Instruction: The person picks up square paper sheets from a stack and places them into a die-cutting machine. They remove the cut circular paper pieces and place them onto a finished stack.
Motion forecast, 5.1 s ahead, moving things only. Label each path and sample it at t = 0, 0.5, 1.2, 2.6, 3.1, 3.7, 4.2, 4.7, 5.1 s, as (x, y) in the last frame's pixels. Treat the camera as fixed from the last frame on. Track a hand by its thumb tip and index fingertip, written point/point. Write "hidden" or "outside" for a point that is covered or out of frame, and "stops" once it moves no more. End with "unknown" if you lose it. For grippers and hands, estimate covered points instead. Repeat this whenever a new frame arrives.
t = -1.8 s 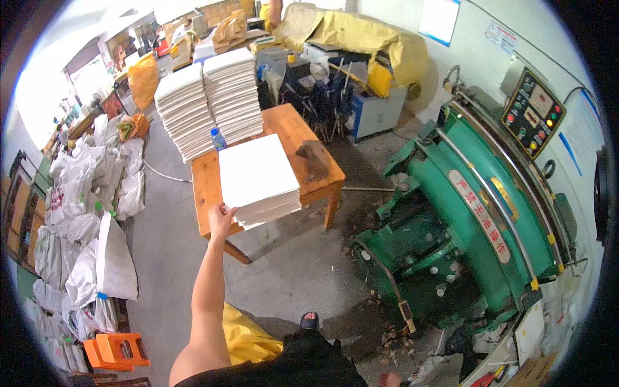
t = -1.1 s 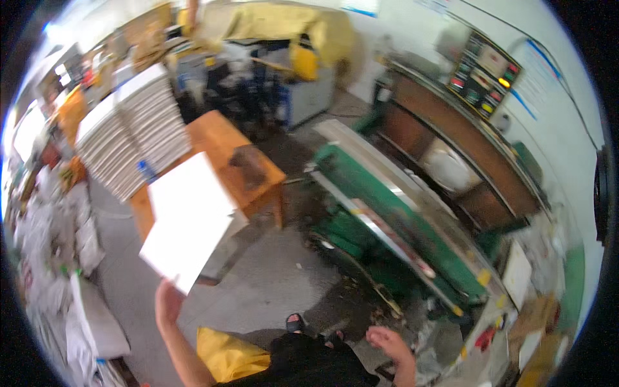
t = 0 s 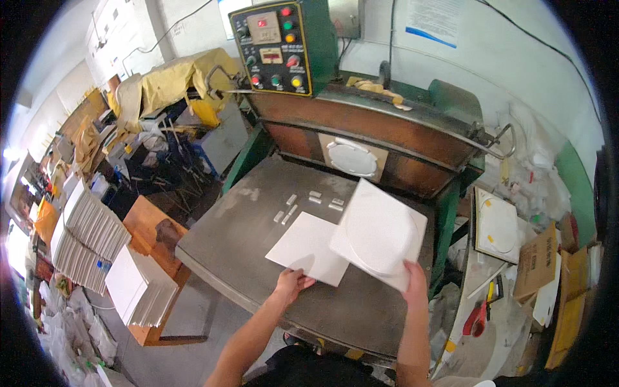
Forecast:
white paper sheet with round cut: (379, 234) (397, 331) (388, 354) outside outside stops
white paper sheet with round cut: (309, 249) (318, 232) (320, 230) (320, 230) (320, 230) (320, 230) (320, 230) (320, 230) (323, 224)
white paper sheet with round cut: (126, 283) (126, 283) (126, 283) (126, 283) (126, 283) (126, 283) (123, 304) (143, 291) (271, 310)
left hand: (302, 270)/(304, 268) (346, 257)/(339, 241) (364, 293)/(367, 296) outside (336, 362)/(339, 351) (128, 315)/(126, 316) (126, 335)/(133, 331) (135, 324)/(137, 314) (237, 329)/(243, 322)
right hand: (407, 263)/(403, 259) (414, 358)/(423, 357) outside outside outside (337, 358)/(338, 360) (303, 360)/(308, 358) (353, 251)/(357, 253) (345, 232)/(344, 232)

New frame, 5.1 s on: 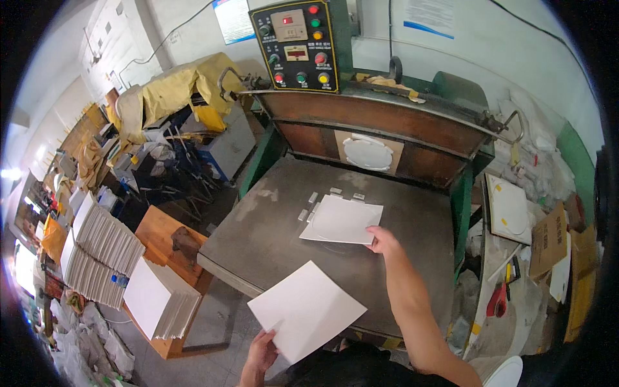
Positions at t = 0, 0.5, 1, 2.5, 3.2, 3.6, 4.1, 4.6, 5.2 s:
white paper sheet with round cut: (342, 221) (426, 245) (433, 316) (499, 383) (502, 377) stops
white paper sheet with round cut: (307, 310) (336, 228) (335, 228) (343, 218) stops
white paper sheet with round cut: (145, 295) (145, 295) (145, 295) (145, 295) (145, 295) (145, 295) (149, 300) (148, 305) (139, 320)
left hand: (271, 335)/(275, 327) (332, 251)/(334, 247) (373, 243)/(367, 228) (490, 375)/(490, 368) (375, 349)/(376, 339) (153, 342)/(150, 343) (157, 335)/(155, 335) (150, 340)/(150, 338) (140, 353)/(138, 343)
right hand: (363, 227)/(362, 227) (451, 274)/(449, 267) (447, 352)/(456, 340) outside outside (379, 360)/(377, 362) (360, 355)/(360, 357) (368, 362)/(369, 367) (378, 271)/(377, 269)

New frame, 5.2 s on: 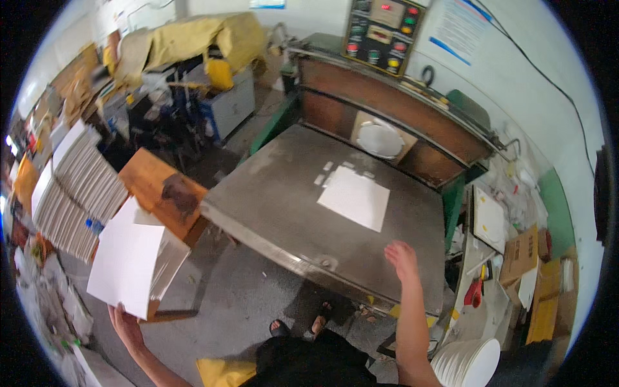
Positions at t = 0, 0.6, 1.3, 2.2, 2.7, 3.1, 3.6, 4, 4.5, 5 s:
white paper sheet with round cut: (355, 197) (375, 186) (431, 298) (428, 336) (413, 370) (483, 370) stops
white paper sheet with round cut: (126, 263) (348, 248) (360, 199) stops
white paper offcut frame: hidden hidden hidden hidden (415, 372) outside hidden hidden hidden hidden
left hand: (121, 306)/(117, 293) (328, 276)/(327, 267) (379, 225)/(372, 211) (413, 306)/(417, 304) (401, 353)/(405, 345) (475, 351)/(479, 341) (470, 363)/(471, 354) (412, 338)/(414, 329) (134, 301)/(130, 303) (117, 279)/(115, 276)
right hand: (393, 244)/(389, 243) (397, 204)/(394, 202) (447, 325)/(446, 323) (419, 372)/(420, 366) outside outside outside outside (370, 342)/(367, 342) (336, 337)/(338, 340)

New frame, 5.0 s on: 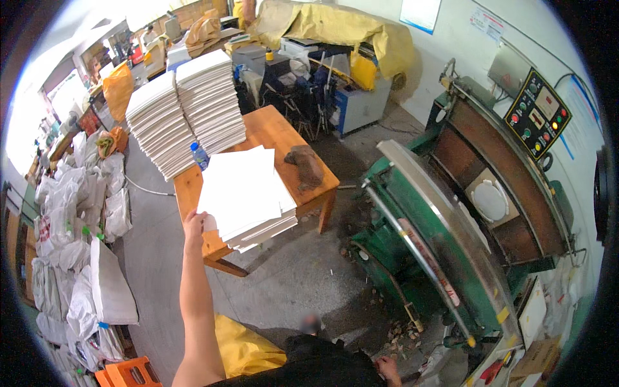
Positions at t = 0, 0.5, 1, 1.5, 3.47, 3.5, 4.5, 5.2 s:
white paper sheet with round cut: (462, 242) (462, 242) (463, 241) (506, 288) outside outside outside outside
white paper sheet with round cut: (237, 191) (223, 217) (419, 278) (464, 245) hidden hidden hidden hidden
white paper sheet with round cut: hidden hidden (240, 189) (240, 189) (240, 189) (240, 189) (240, 189) (241, 204)
left hand: (206, 214)/(205, 210) (187, 245)/(194, 244) (359, 294)/(351, 286) (447, 264)/(448, 263) outside outside (442, 336)/(440, 329) (212, 242)/(214, 243)
right hand: (377, 357)/(375, 360) (446, 318)/(440, 319) (470, 257)/(466, 257) (500, 321)/(498, 316) outside outside outside (391, 342)/(391, 339)

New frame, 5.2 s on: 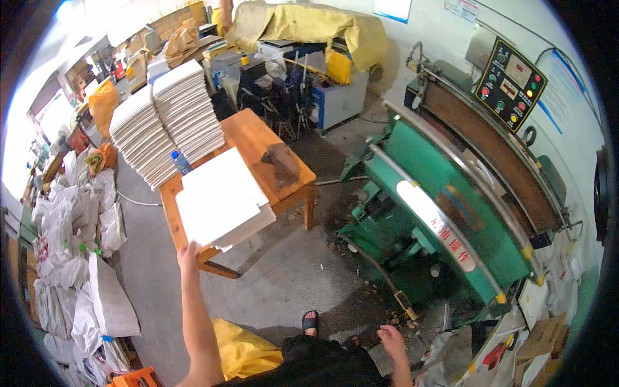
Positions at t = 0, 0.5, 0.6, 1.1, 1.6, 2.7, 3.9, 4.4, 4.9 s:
white paper sheet with round cut: hidden (458, 222) (458, 222) (482, 222) (493, 313) (464, 359) outside outside outside
white paper sheet with round cut: (217, 203) (251, 221) (306, 242) (431, 258) (447, 228) stops
left hand: (193, 242)/(196, 244) (217, 257)/(220, 246) (260, 271)/(256, 259) (406, 277)/(407, 273) (432, 250)/(429, 249) (461, 324)/(456, 329) outside (445, 330)/(446, 323) (197, 231)/(186, 229)
right hand: (381, 331)/(381, 329) (470, 258)/(467, 261) (463, 248)/(460, 252) (481, 248)/(478, 244) (481, 349)/(480, 344) outside outside outside (385, 367)/(381, 369)

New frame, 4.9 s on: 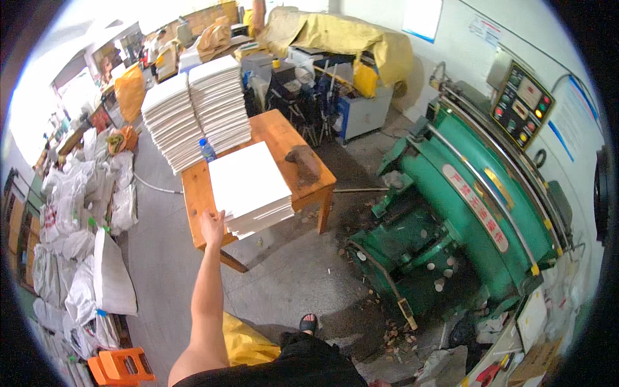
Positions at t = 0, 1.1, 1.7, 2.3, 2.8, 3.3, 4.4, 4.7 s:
white paper sheet with round cut: (459, 239) (459, 239) (462, 235) (480, 328) (472, 340) (459, 359) outside outside
square white paper sheet: (249, 180) (332, 227) (436, 278) (460, 241) (458, 238) (489, 252) hidden hidden
left hand: (220, 212)/(210, 210) (282, 242)/(282, 231) (396, 290)/(398, 290) (438, 258)/(435, 258) (463, 271)/(467, 258) (467, 332)/(468, 333) outside (413, 315)/(417, 305)
right hand: (379, 375)/(376, 376) (472, 280)/(469, 279) (469, 256)/(467, 254) (473, 364)/(475, 357) (462, 378)/(466, 375) outside outside outside

